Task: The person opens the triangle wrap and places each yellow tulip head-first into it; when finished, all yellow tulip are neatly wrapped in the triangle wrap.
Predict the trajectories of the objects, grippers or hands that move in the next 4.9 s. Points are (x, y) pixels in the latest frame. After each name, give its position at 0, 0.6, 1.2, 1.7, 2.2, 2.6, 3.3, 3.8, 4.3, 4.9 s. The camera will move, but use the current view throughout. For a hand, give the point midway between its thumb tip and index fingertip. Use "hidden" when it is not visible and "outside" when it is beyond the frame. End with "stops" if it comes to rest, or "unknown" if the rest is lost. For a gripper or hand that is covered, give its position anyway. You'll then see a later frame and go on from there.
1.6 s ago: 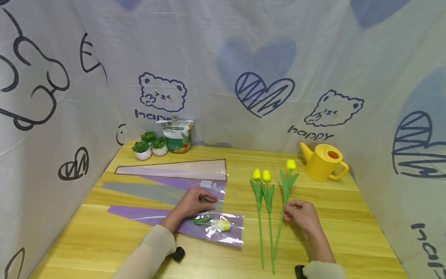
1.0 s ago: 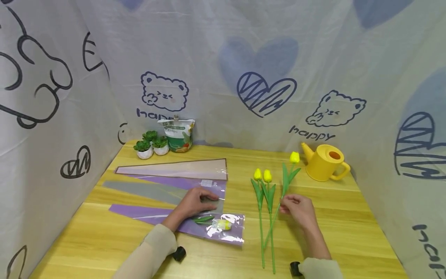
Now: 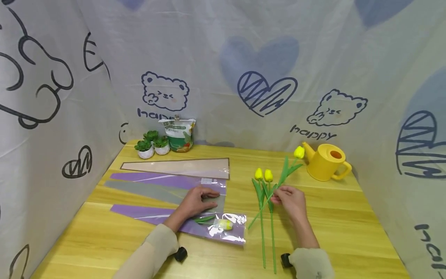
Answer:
yellow tulip: (277, 187) (279, 186) (285, 183) (288, 182) (291, 180) (286, 183) (270, 189) (262, 191) (254, 191) (250, 191)
left hand: (218, 197) (217, 197) (216, 193) (217, 193) (217, 193) (217, 194) (219, 195) (222, 195) (224, 196) (228, 195)
right hand: (271, 188) (273, 185) (274, 184) (278, 183) (282, 180) (271, 182) (258, 187) (251, 189) (245, 190) (240, 190)

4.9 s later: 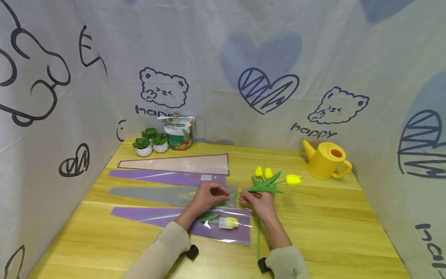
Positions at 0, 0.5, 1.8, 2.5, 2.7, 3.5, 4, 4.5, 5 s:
yellow tulip: (249, 190) (248, 190) (249, 198) (249, 198) (249, 198) (248, 198) (248, 199) (243, 198) (239, 198)
right hand: (240, 189) (239, 190) (268, 181) (279, 186) (277, 190) (274, 196) (274, 196) (269, 194) (266, 194)

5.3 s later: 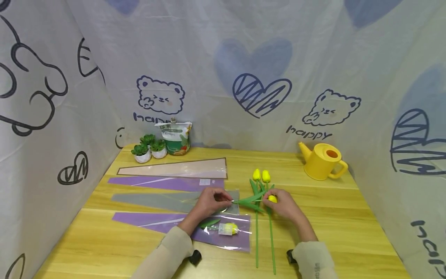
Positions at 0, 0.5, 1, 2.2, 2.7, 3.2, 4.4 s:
yellow tulip: (233, 201) (228, 203) (223, 201) (222, 201) (221, 201) (218, 201) (209, 203)
right hand: (260, 197) (254, 199) (247, 199) (252, 197) (255, 199) (253, 197) (244, 198)

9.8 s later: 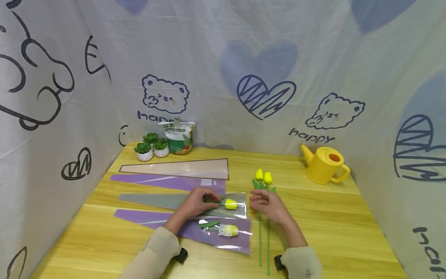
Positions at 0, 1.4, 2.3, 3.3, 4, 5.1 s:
left hand: (218, 200) (220, 201) (220, 201) (221, 201) (216, 183) (218, 183)
right hand: (248, 195) (265, 213) (264, 215) stops

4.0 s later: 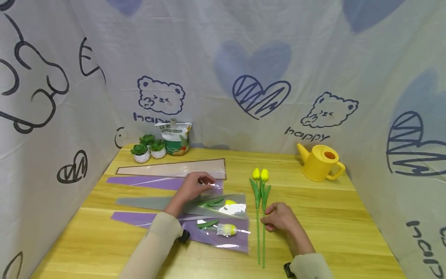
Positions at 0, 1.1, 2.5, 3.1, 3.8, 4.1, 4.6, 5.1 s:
yellow tulip: (264, 213) (264, 213) (264, 213) (265, 213) (267, 211) (270, 204) (277, 196) (283, 188)
right hand: (260, 215) (260, 215) (260, 215) (260, 215) (264, 212) (266, 204) (270, 195) (275, 188)

